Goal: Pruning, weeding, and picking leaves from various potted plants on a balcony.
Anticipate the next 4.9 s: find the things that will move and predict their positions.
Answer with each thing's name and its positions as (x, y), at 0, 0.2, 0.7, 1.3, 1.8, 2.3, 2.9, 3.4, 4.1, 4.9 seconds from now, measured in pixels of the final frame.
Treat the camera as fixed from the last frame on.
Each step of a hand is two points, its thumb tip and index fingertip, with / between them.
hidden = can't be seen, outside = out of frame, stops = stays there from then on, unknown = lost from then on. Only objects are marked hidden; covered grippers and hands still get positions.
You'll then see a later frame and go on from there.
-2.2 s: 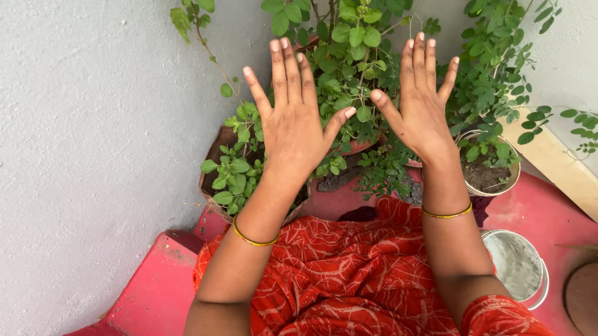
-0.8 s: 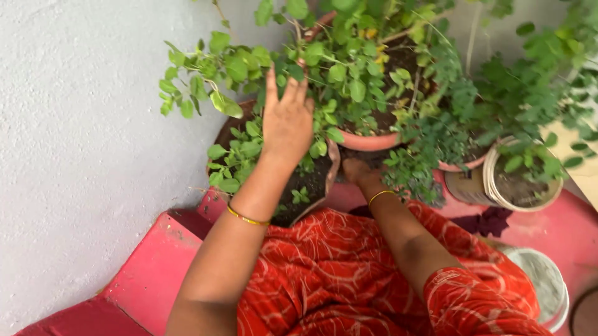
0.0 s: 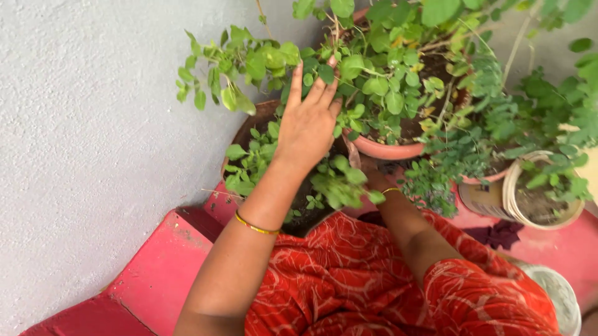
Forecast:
rusty sickle with wooden handle: hidden hidden hidden hidden (444, 178) (473, 126) (465, 118) (466, 125) (457, 129) (452, 121)
leafy holy basil (tulsi) plant: (262, 70) (274, 65) (276, 72) (279, 72) (298, 82) (366, 118) (275, 54) (285, 57) (291, 62) (302, 89)
left hand: (326, 115)/(333, 98) (336, 116)/(347, 102) (341, 113)/(341, 100) (339, 116)/(341, 102) (344, 135)/(363, 120) (378, 151)/(380, 127) (334, 100)/(307, 78) (349, 125)/(335, 94) (352, 130)/(331, 127) (378, 135)/(372, 112)
right hand: (331, 154)/(336, 127) (345, 151)/(349, 125) (359, 139)/(355, 126) (395, 175)/(398, 164) (474, 197)/(477, 188) (482, 157)/(494, 137) (481, 159)/(485, 141) (474, 156)/(478, 143) (440, 153)/(470, 128) (450, 171)/(460, 141)

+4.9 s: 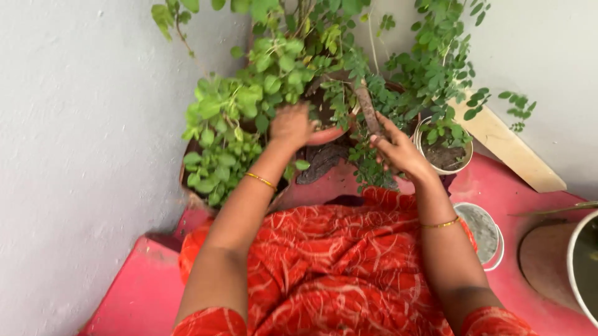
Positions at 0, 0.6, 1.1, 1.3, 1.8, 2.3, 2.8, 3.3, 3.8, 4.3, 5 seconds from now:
rusty sickle with wooden handle: (364, 101) (386, 103) (366, 117) (363, 121) (369, 134) (424, 109) (345, 123) (359, 113) (358, 129) (356, 148) (356, 148)
leafy holy basil (tulsi) plant: (238, 98) (203, 69) (207, 68) (214, 74) (211, 77) (203, 71) (208, 94) (216, 102) (212, 90) (218, 88) (238, 77)
thin vine with small green leaves: hidden (323, 77) (323, 77) (323, 77) (323, 77) (323, 77) (323, 77) (323, 77) (279, 96) (281, 78) (275, 43)
left hand: (314, 126)/(306, 108) (278, 118)/(259, 98) (282, 118)/(264, 98) (286, 117)/(264, 94) (296, 119)/(279, 94) (286, 124)/(272, 116) (296, 132)/(281, 128) (301, 139)/(288, 131) (297, 136)/(290, 129) (295, 127)/(278, 102) (299, 125)/(297, 121)
right hand: (372, 142)/(377, 116) (386, 141)/(392, 128) (366, 147)/(374, 133) (369, 157)/(376, 143) (393, 160)/(398, 149) (442, 143)/(447, 131) (364, 154)/(377, 143) (358, 120)/(371, 120) (287, 105)/(294, 109) (287, 85)/(292, 82) (281, 47)/(284, 62)

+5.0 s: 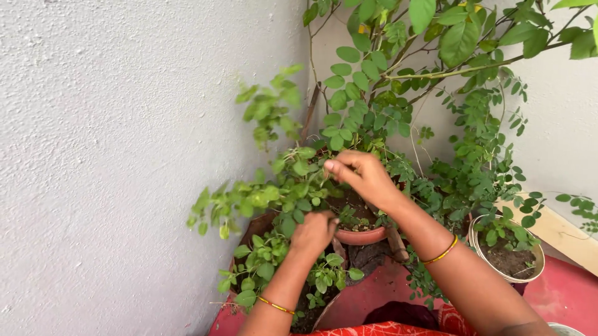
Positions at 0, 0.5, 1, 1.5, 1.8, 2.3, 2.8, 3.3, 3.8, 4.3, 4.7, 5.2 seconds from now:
leafy holy basil (tulsi) plant: (276, 187) (273, 183) (286, 193) (281, 190) (286, 196) (261, 191) (285, 208) (274, 181) (226, 203) (226, 220) (243, 215) (202, 252)
thin vine with small green leaves: (324, 170) (318, 168) (346, 159) (332, 167) (351, 153) (397, 150) (414, 149) (425, 159) (393, 174) stops
left hand: (334, 224)/(331, 220) (305, 196)/(284, 178) (339, 221)/(318, 200) (315, 240)/(316, 222) (308, 248)/(311, 237) (294, 222)/(290, 213) (296, 230)/(285, 222) (347, 188)/(320, 159) (304, 213)/(292, 209) (293, 213)/(291, 207) (289, 258)/(294, 267) (271, 233)/(262, 233)
right hand: (327, 170)/(326, 179) (318, 169)/(324, 164) (350, 154)/(356, 152) (335, 167)/(341, 158) (349, 143)/(361, 137) (409, 142)/(411, 129) (428, 142)/(438, 135) (437, 159)/(446, 148) (451, 135)/(460, 119) (308, 221)/(311, 205) (282, 244)/(276, 234) (296, 237)/(286, 227)

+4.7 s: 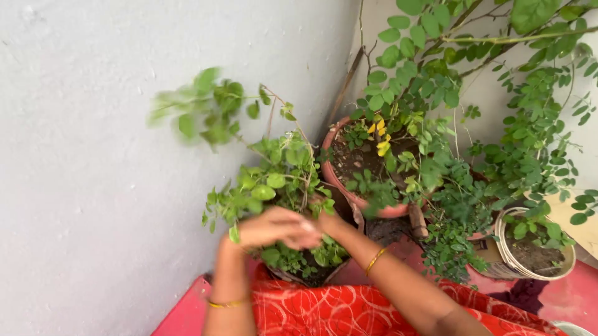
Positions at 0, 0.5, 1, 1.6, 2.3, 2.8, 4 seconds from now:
leafy holy basil (tulsi) plant: (266, 173) (223, 201) (220, 239) (238, 177) (258, 164) (266, 157) (355, 158)
thin vine with small green leaves: (430, 154) (430, 154) (430, 154) (430, 154) (430, 154) (425, 159) (540, 168)
left hand: (304, 223)/(308, 233) (292, 196)/(284, 195) (284, 203)/(269, 210) (316, 195)/(296, 193) (334, 185)/(321, 180) (340, 149)/(316, 143) (453, 186)/(454, 175)
right hand: (302, 209)/(298, 198) (316, 205)/(308, 193) (360, 209)/(344, 193) (312, 230)/(309, 229) (428, 181)/(421, 181) (419, 157)/(420, 160) outside

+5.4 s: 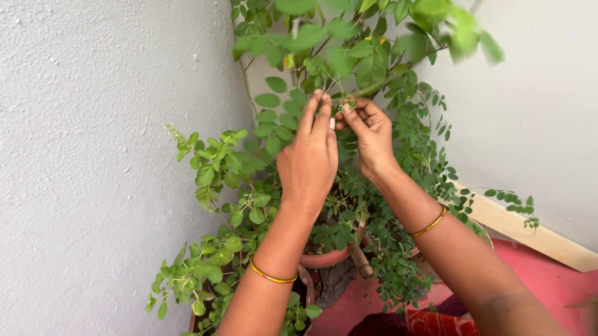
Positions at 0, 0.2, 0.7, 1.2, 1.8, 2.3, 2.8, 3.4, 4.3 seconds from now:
thin vine with small green leaves: (342, 105) (340, 114) (343, 110) (347, 116) (370, 116) (385, 108) (386, 93) (396, 98) (407, 112)
left hand: (331, 127)/(324, 93) (336, 119)/(333, 101) (335, 119)/(324, 92) (340, 113)/(333, 110) (359, 124)/(362, 109) (378, 102)/(373, 91) (383, 98)/(371, 101) (386, 107)/(389, 95) (345, 118)/(345, 94)
right hand: (347, 107)/(344, 103) (341, 118)/(342, 105) (345, 115)/(344, 108) (346, 127)/(346, 118) (364, 127)/(371, 103) (399, 117)/(402, 110) (387, 85)/(400, 72) (397, 110)/(406, 102) (431, 105)/(437, 98)

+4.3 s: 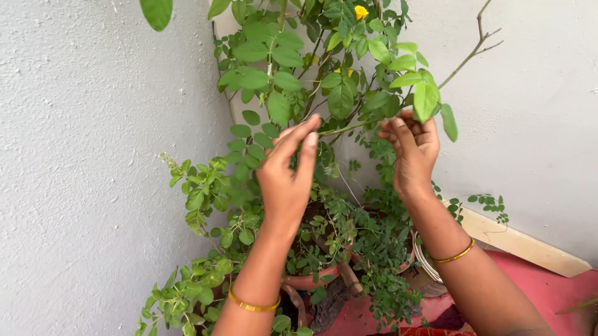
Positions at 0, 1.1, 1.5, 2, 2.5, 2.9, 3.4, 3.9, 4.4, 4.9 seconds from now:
thin vine with small green leaves: (374, 131) (328, 217) (362, 149) (401, 144) (358, 149) (360, 154) (356, 149) (359, 149) (359, 149) (355, 151)
left hand: (315, 139)/(314, 118) (318, 212)/(322, 197) (315, 210)/(320, 199) (358, 153)/(355, 141) (334, 158)/(333, 146) (350, 160)/(339, 140) (354, 161)/(341, 140) (347, 162)/(334, 141) (352, 162)/(341, 142) (344, 161)/(339, 141)
right hand: (398, 122)/(403, 115) (319, 225)/(313, 218) (373, 151)/(376, 149) (410, 142)/(413, 142) (362, 143)/(363, 143) (363, 147)/(364, 145) (360, 143)/(359, 143) (361, 141)/(357, 138) (360, 144)/(357, 137) (357, 138)/(360, 124)

